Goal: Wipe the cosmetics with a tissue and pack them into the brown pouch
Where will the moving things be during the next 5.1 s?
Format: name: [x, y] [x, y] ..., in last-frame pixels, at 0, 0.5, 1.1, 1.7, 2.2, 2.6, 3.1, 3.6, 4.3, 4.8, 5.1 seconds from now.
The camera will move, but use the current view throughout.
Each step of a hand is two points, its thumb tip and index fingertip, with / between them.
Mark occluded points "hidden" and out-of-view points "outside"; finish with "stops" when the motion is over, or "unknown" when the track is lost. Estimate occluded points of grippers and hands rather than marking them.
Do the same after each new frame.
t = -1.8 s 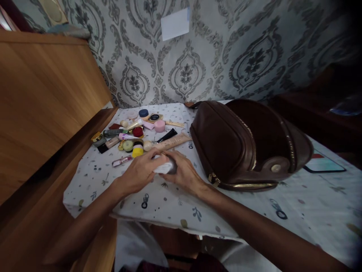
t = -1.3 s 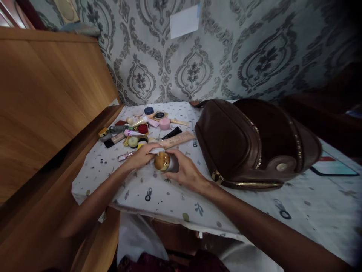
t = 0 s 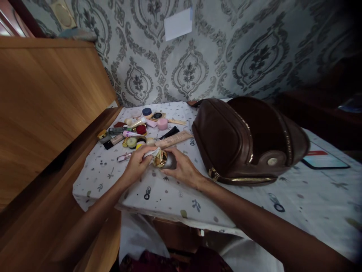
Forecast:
white tissue: [153, 154] [157, 161] [150, 164] [161, 162] [150, 156] [152, 160] [160, 157] [157, 155] [157, 156] [151, 155] [164, 155]
left hand: [152, 155]/[158, 149] [150, 166]/[163, 159] [148, 166]/[152, 159] [157, 170]/[167, 164] [153, 157]/[154, 152] [153, 161]/[153, 155] [151, 164]/[162, 158] [151, 158]/[161, 153] [150, 162]/[160, 157] [147, 155]/[156, 152] [154, 158]/[168, 163]
right hand: [162, 170]/[162, 151] [162, 170]/[162, 151] [162, 166]/[164, 150] [162, 169]/[161, 152] [159, 168]/[162, 151] [160, 164]/[164, 149] [161, 171]/[160, 152] [161, 171]/[160, 152] [162, 163]/[163, 148] [159, 179]/[159, 159] [159, 173]/[159, 157]

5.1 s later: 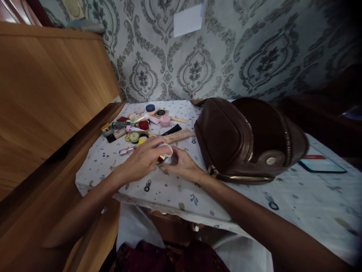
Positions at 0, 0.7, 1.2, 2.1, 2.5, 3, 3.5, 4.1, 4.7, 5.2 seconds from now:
white tissue: [167, 150] [159, 149] [159, 150] [152, 160] [154, 169] [153, 162] [155, 162] [155, 166] [160, 167] [157, 168]
frosted jar with gold lid: [167, 158] [168, 154] [171, 153] [163, 160] [169, 164] [166, 164] [167, 167] [166, 170] stops
left hand: [157, 152]/[170, 157] [153, 153]/[164, 150] [152, 154]/[162, 151] [146, 163]/[155, 160] [148, 170]/[159, 167] [148, 165]/[157, 159] [149, 166]/[159, 159] [148, 171]/[160, 163] [150, 173]/[163, 164] [149, 175]/[162, 166]
right hand: [160, 167]/[161, 152] [169, 151]/[165, 145] [174, 146]/[167, 147] [163, 168]/[162, 150] [169, 172]/[170, 156] [166, 174]/[166, 155] [167, 176]/[166, 160] [169, 179]/[163, 166] stops

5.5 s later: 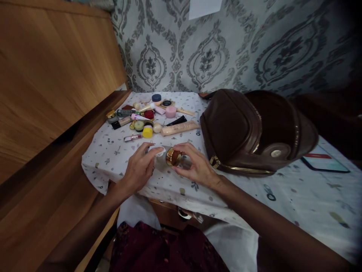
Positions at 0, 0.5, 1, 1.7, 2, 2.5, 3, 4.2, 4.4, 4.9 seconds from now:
white tissue: [159, 152] [158, 150] [157, 150] [161, 150] [166, 155] [156, 150] [165, 155] [157, 146] [161, 155] [161, 155]
frosted jar with gold lid: [169, 157] [168, 156] [167, 157] [168, 159] [169, 162] [161, 164] [176, 141] [172, 154] [176, 154] [178, 158]
left hand: [152, 156]/[164, 149] [152, 153]/[163, 148] [151, 154]/[162, 147] [153, 153]/[165, 148] [153, 156]/[169, 151] [160, 153]/[164, 151] [168, 154]/[164, 147] [162, 149]/[161, 143] [173, 158]/[169, 147] [174, 157]/[168, 149]
right hand: [173, 165]/[171, 151] [172, 166]/[171, 149] [172, 166]/[168, 150] [171, 168]/[169, 152] [172, 169]/[167, 154] [170, 174]/[166, 159] [180, 152]/[184, 137] [178, 168]/[179, 146] [182, 167]/[184, 143] [166, 168]/[177, 145]

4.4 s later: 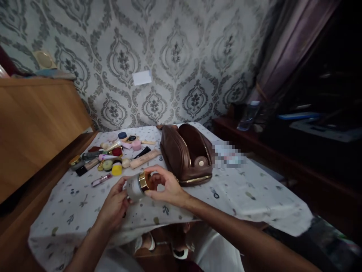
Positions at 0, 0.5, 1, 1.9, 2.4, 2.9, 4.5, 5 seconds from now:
white tissue: [127, 189] [128, 189] [132, 182] [138, 189] [164, 178] [177, 158] stops
frosted jar with gold lid: [138, 184] [141, 189] [139, 192] [154, 178] [194, 122] [188, 132] [180, 146] [180, 146]
left hand: [138, 188]/[134, 180] [138, 187]/[134, 182] [127, 186]/[135, 179] [134, 195]/[146, 186] [160, 179]/[172, 173] [174, 162]/[188, 152] stops
right hand: [145, 195]/[143, 173] [133, 201]/[140, 176] [143, 201]/[137, 182] [148, 188]/[152, 169] [183, 128]/[191, 119] [179, 138]/[186, 131] [175, 140]/[178, 138] [175, 141]/[178, 138]

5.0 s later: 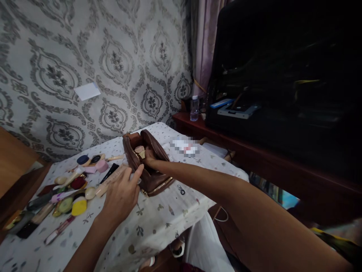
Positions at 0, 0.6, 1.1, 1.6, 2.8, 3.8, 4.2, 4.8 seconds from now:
white tissue: [135, 178] [134, 178] [134, 180] [134, 183] [49, 187] outside [50, 210] [92, 202]
frosted jar with gold lid: [16, 222] [16, 222] [16, 222] [16, 222] [16, 222] outside [63, 208] [102, 203]
brown leather pouch: [148, 163] [149, 163] [148, 162] [148, 160] [154, 159] stops
left hand: [133, 181]/[142, 165] [131, 183]/[140, 165] [131, 183]/[142, 164] [130, 186]/[140, 165] [41, 183]/[47, 182] outside [64, 207]/[66, 197] [96, 202]/[100, 191]
right hand: [137, 151]/[140, 147] [145, 166]/[144, 169] [157, 189]/[149, 177] [154, 182]/[148, 180] [101, 203]/[103, 204] [103, 204]/[104, 204] [102, 187]/[104, 181] [101, 217]/[102, 197]

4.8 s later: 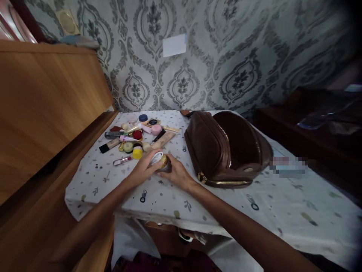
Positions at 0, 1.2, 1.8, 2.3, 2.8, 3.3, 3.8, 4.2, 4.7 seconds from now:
white tissue: [156, 158] [149, 167] [165, 167] [156, 156] [153, 164] [159, 166] [164, 164] [151, 161] [163, 166]
frosted jar with gold lid: [162, 162] [164, 163] [165, 163] [162, 166] [168, 159] [169, 160] [167, 167] [166, 162] [169, 159]
left hand: [161, 160]/[163, 152] [149, 165]/[151, 163] [160, 173]/[168, 170] [157, 153]/[159, 155] [156, 163]/[156, 159] [157, 169]/[164, 164] [158, 169]/[170, 165] [152, 159]/[156, 155] [158, 173]/[170, 169]
right hand: [157, 173]/[160, 158] [159, 172]/[160, 157] [160, 172]/[160, 157] [160, 176]/[158, 157] [160, 166]/[165, 155] [162, 168]/[165, 156] [160, 176]/[160, 160] [159, 173]/[163, 157] [163, 170]/[165, 157]

